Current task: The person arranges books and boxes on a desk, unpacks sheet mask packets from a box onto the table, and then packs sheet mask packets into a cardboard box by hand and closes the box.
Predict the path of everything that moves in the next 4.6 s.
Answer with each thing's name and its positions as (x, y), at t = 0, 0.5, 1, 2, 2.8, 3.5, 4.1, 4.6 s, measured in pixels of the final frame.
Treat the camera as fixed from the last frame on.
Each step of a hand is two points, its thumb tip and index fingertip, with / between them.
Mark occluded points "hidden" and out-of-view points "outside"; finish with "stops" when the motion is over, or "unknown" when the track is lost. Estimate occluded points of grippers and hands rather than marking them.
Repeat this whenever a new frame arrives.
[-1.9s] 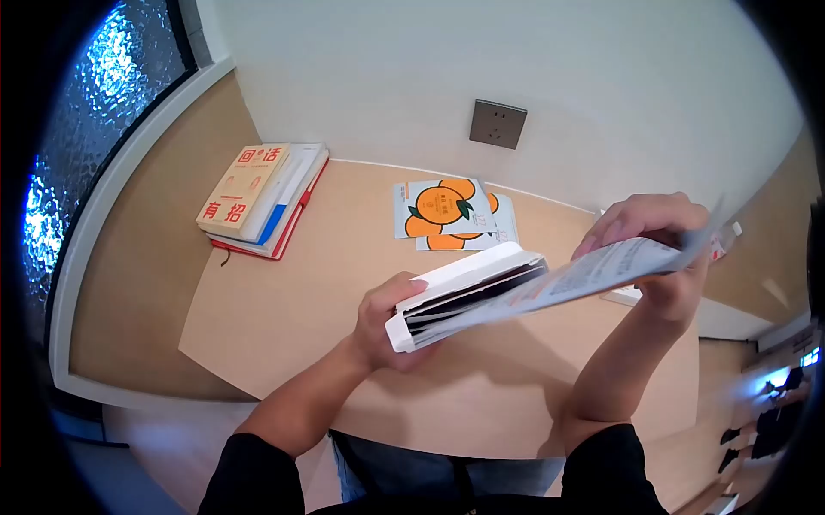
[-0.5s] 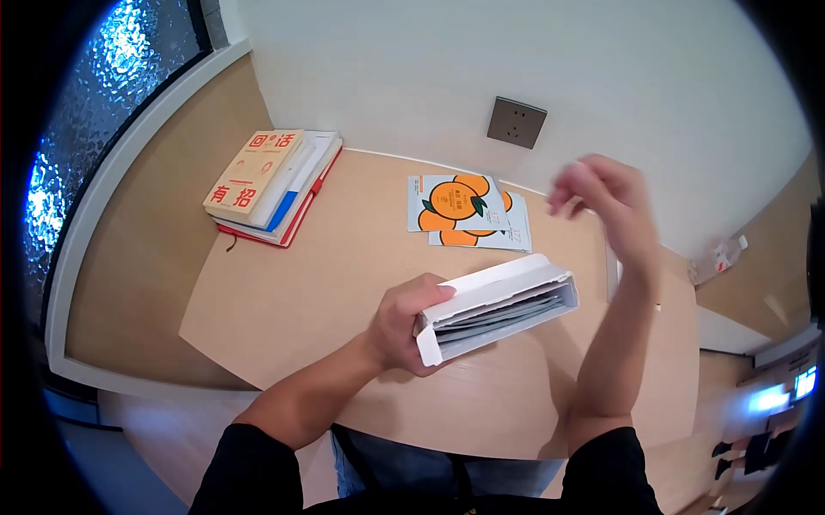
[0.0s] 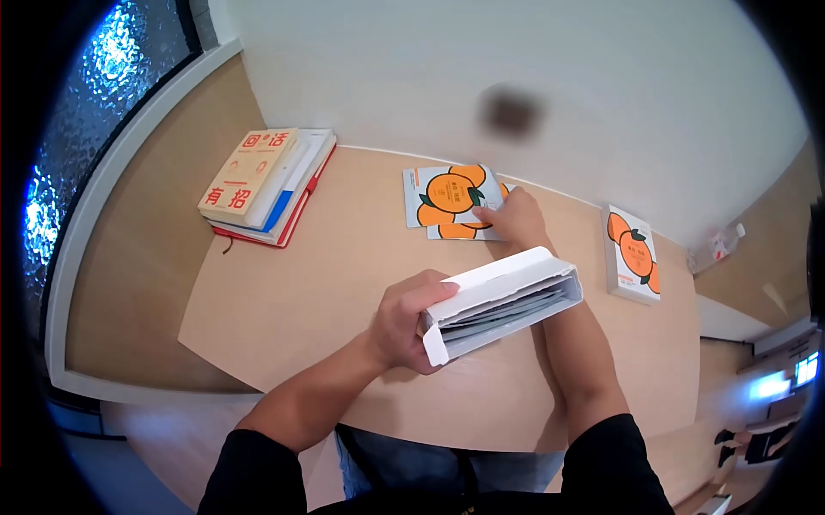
white sheet mask box with orange print: (500, 309) (491, 301) (449, 320) (486, 291) (477, 286) (480, 288) (478, 288) (489, 312)
orange-print sheet mask packet: (451, 194) (538, 179) (638, 215) (587, 248) (583, 277) (499, 297) hidden hidden
left hand: (470, 337)/(455, 290) (442, 317)/(449, 285) (446, 329)/(436, 278) (459, 320)/(449, 271) (461, 319)/(444, 268) (460, 320)/(443, 270) (454, 319)/(442, 270) (426, 300)/(447, 300)
right hand: (478, 210)/(504, 208) (575, 181)/(563, 181) (680, 175)/(661, 170) (647, 252)/(623, 215) (624, 267)/(608, 240) (548, 306)/(544, 282) (538, 320)/(531, 295) (517, 178)/(532, 189)

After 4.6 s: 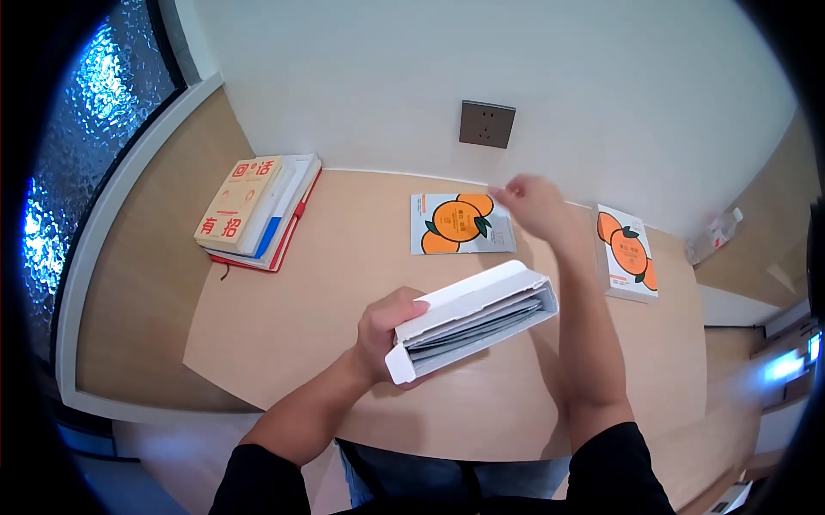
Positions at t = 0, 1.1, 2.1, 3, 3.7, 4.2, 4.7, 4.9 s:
white sheet mask box with orange print: (472, 323) (466, 312) (458, 300) (453, 300) (456, 300) (455, 304) (452, 309) (449, 309)
orange-print sheet mask packet: (462, 223) (579, 128) (548, 287) (543, 303) (533, 331) (466, 325) (451, 312) (442, 315)
left hand: (407, 316)/(430, 314) (429, 334)/(424, 300) (434, 335)/(420, 297) (440, 335)/(415, 291) (423, 319)/(404, 274) (431, 325)/(409, 269) (434, 338)/(413, 290) (433, 339)/(412, 289)
right hand: (491, 187)/(510, 197) (658, 148)/(656, 120) (643, 252)/(630, 242) (595, 293)/(610, 259) (580, 323)/(605, 279) (528, 319)/(529, 300) (525, 302)/(522, 296) (513, 302)/(506, 300)

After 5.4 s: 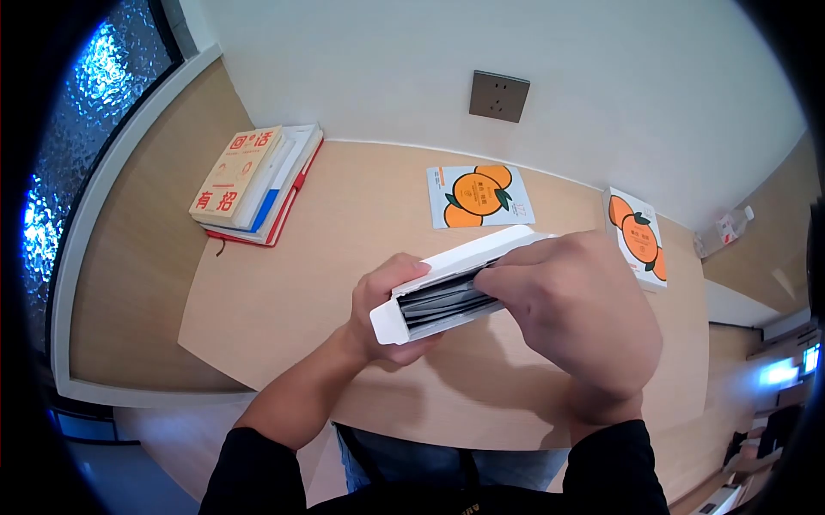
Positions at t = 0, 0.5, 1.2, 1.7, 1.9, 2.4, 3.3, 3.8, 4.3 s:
white sheet mask box with orange print: (456, 288) (482, 308) (442, 292) (466, 298) (466, 308) (475, 297) stops
orange-print sheet mask packet: (478, 196) (478, 196) (500, 205) (652, 123) (688, 208) (656, 298) (625, 317) (505, 339) (486, 306)
left hand: (445, 320)/(422, 267) (454, 332)/(431, 280) (486, 292)/(473, 263) (440, 333)/(422, 276) (439, 331)/(435, 286) (438, 330)/(429, 278) (444, 324)/(435, 276) (446, 329)/(430, 277) (448, 331)/(434, 276)
right hand: (522, 296)/(517, 296) (532, 161)/(519, 158) (505, 197)/(512, 192) (654, 138)/(651, 120) (686, 197)/(696, 138) (674, 258)/(654, 228) (639, 268)/(674, 221) (579, 315)/(579, 293) (555, 277)/(547, 273)

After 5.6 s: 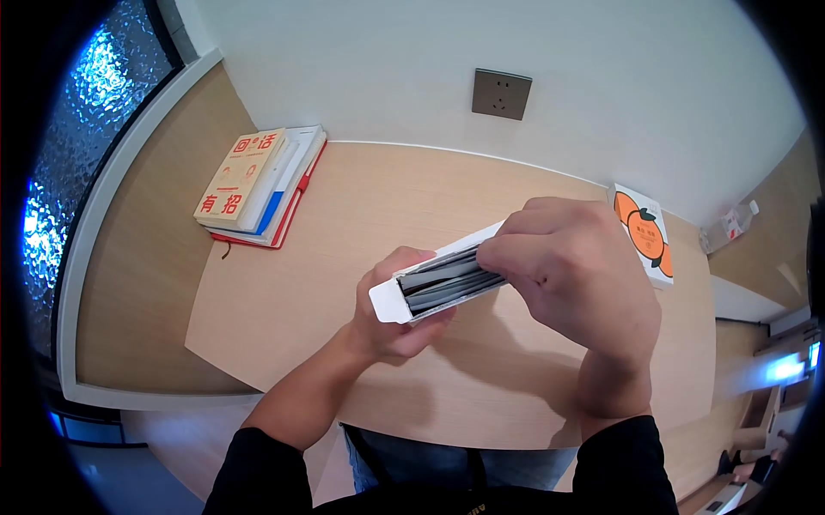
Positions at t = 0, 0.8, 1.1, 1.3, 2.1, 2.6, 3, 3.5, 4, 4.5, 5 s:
white sheet mask box with orange print: (454, 274) (454, 269) (459, 263) (456, 261) (505, 266) (540, 235) (585, 276) (604, 263) (601, 269) (602, 266) (603, 255)
left hand: (443, 310)/(434, 256) (443, 308)/(432, 256) (442, 304)/(426, 250) (440, 300)/(419, 246) (405, 257)/(437, 228) (478, 160)/(471, 136) (527, 200)/(539, 178) (584, 255)/(589, 221) (580, 236)/(582, 221) (579, 243)/(588, 209) (572, 237)/(585, 203)
right hand: (520, 266)/(516, 266) (532, 278)/(513, 274) (531, 290)/(515, 284) (526, 290)/(510, 285) (585, 295)/(577, 242) (591, 243)/(609, 209) (635, 274)/(640, 249) (638, 281)/(641, 246) (655, 262)/(657, 271) (644, 269)/(641, 243) (641, 261)/(644, 245)

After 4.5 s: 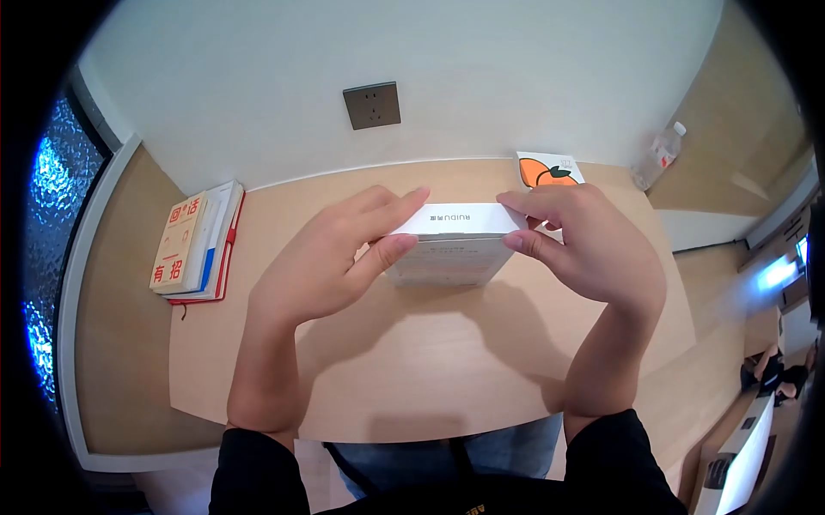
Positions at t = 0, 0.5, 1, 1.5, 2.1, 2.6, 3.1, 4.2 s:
white sheet mask box with orange print: (454, 247) (453, 236) (446, 233) (445, 233) (462, 214) (575, 172) (584, 191) (477, 230)
white sheet mask box with orange print: (550, 175) (550, 175) (550, 175) (550, 175) (550, 175) (550, 175) (550, 175) (480, 282)
left hand: (407, 233)/(423, 195) (401, 229)/(419, 190) (406, 222)/(418, 188) (420, 255)/(411, 219) (448, 310)/(440, 233) (425, 279)/(420, 246) (583, 231)/(558, 208) (444, 252)/(427, 228)
right hand: (512, 236)/(506, 210) (508, 229)/(511, 210) (505, 229)/(502, 208) (518, 223)/(530, 208) (455, 300)/(461, 241) (609, 193)/(610, 179) (620, 199)/(607, 195) (527, 231)/(503, 228)

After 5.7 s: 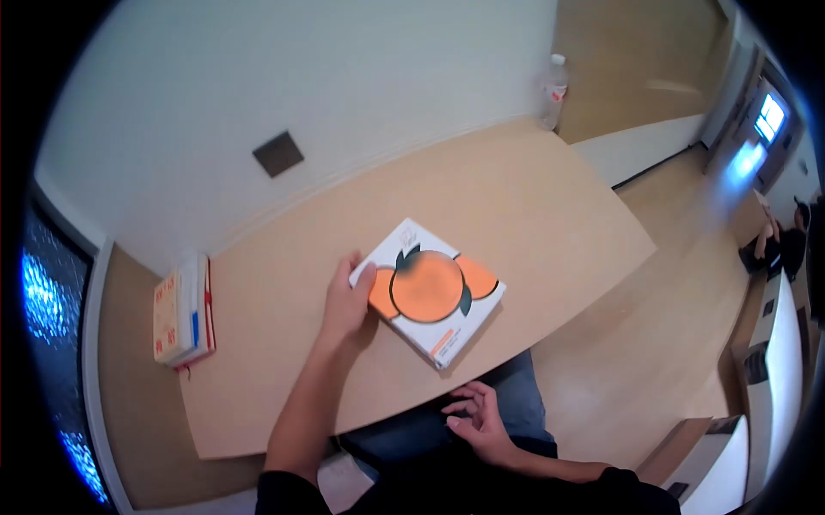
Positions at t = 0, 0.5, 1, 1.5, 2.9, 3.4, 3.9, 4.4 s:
white sheet mask box with orange print: (428, 290) (480, 333) (490, 332) (438, 248) (225, 263) (300, 300) (286, 295) (312, 280)
white sheet mask box with orange print: (412, 348) (396, 350) (378, 352) (357, 354) (99, 231) (219, 262) (164, 282) (225, 255)
left hand: (368, 263)/(364, 255) (413, 377)/(398, 353) (403, 281)/(431, 289) (356, 223)/(363, 217) (218, 257)/(175, 174) (310, 288)/(299, 219) (236, 288)/(251, 259) (297, 290)/(278, 268)
right hand: (447, 422)/(465, 385) (510, 371)/(515, 352) (507, 366)/(495, 352) (473, 276)/(452, 256) (314, 251)/(294, 147) (317, 294)/(307, 222) (318, 290)/(295, 232) (331, 299)/(331, 244)

